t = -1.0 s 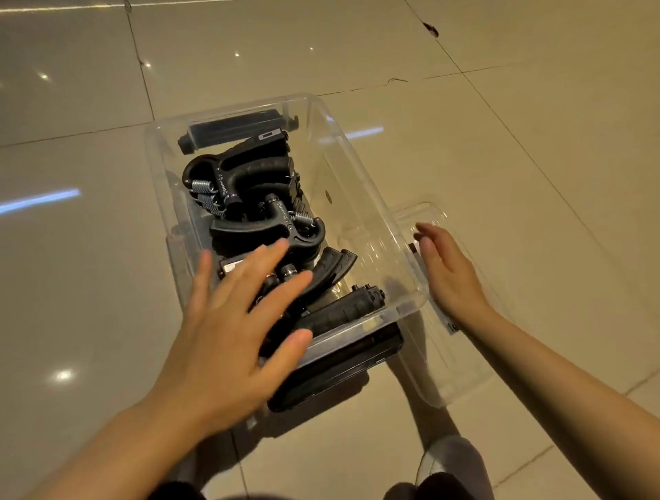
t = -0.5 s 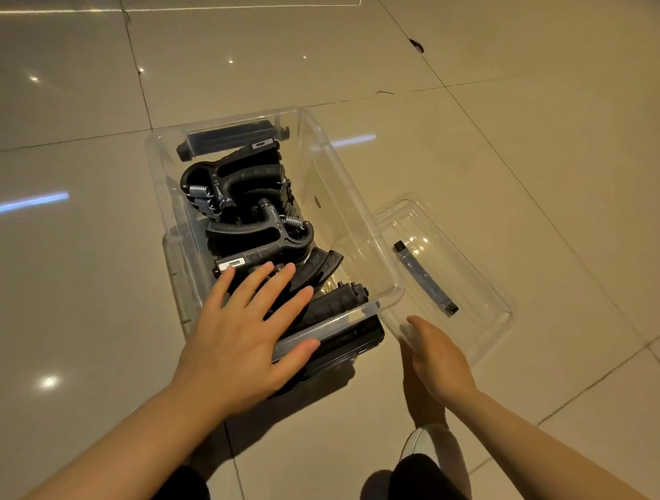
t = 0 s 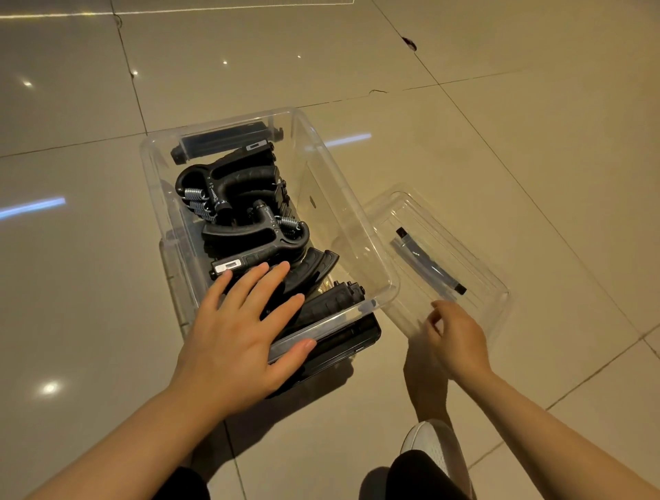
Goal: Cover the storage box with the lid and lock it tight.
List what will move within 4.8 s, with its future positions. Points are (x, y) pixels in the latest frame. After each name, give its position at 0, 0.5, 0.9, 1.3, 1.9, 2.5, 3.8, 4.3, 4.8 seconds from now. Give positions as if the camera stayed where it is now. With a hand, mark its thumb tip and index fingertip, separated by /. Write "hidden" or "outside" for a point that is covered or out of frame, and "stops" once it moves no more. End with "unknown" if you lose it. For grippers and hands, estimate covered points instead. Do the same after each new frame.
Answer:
clear plastic lid with black handle: (428, 268) (405, 271) (390, 118) outside (252, 131) (240, 197) (296, 193) (276, 231) (300, 232)
clear storage box with black latches: (268, 245) (268, 245) (268, 245) (268, 245) (268, 245) (268, 245) (296, 216) (280, 257) (287, 257)
left hand: (307, 339)/(294, 306) (308, 339)/(293, 304) (308, 335)/(301, 273) (296, 309)/(210, 216) (237, 243)/(157, 176) (221, 284)/(190, 214) (222, 169)/(183, 123) (233, 305)/(188, 245) (335, 300)/(329, 243)
right hand: (428, 321)/(429, 325) (450, 270)/(465, 255) (452, 187)/(482, 162) (358, 45)/(402, 3) (359, 172)/(365, 182) (356, 212)/(360, 204) (367, 153)/(374, 140) (371, 240)/(389, 204) (395, 242)/(427, 220)

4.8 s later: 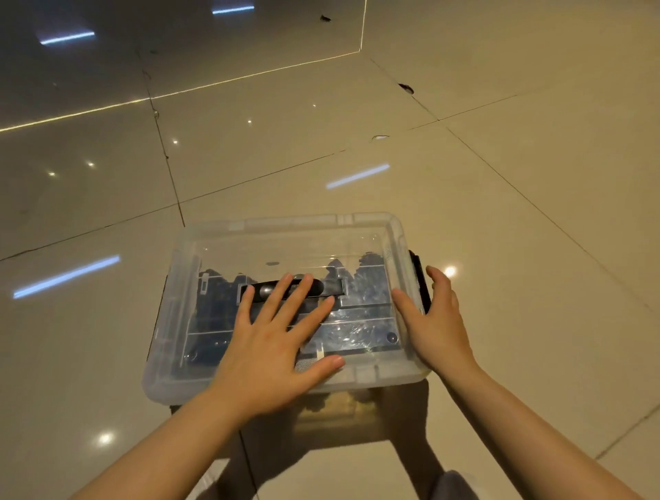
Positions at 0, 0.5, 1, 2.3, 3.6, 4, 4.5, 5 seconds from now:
clear plastic lid with black handle: (291, 299) (294, 299) (284, 300) (281, 299) (481, 407) outside hidden hidden
clear storage box with black latches: (291, 314) (302, 315) (287, 318) (264, 321) (490, 447) outside hidden hidden
left hand: (338, 351)/(332, 295) (343, 349)/(337, 294) (337, 343)/(328, 289) (169, 341)/(155, 309) (397, 419)/(381, 346) outside unknown
right hand: (396, 287)/(427, 261) (408, 316)/(416, 280) (380, 319)/(380, 274) (273, 324)/(287, 276) (469, 408)/(496, 372) outside unknown

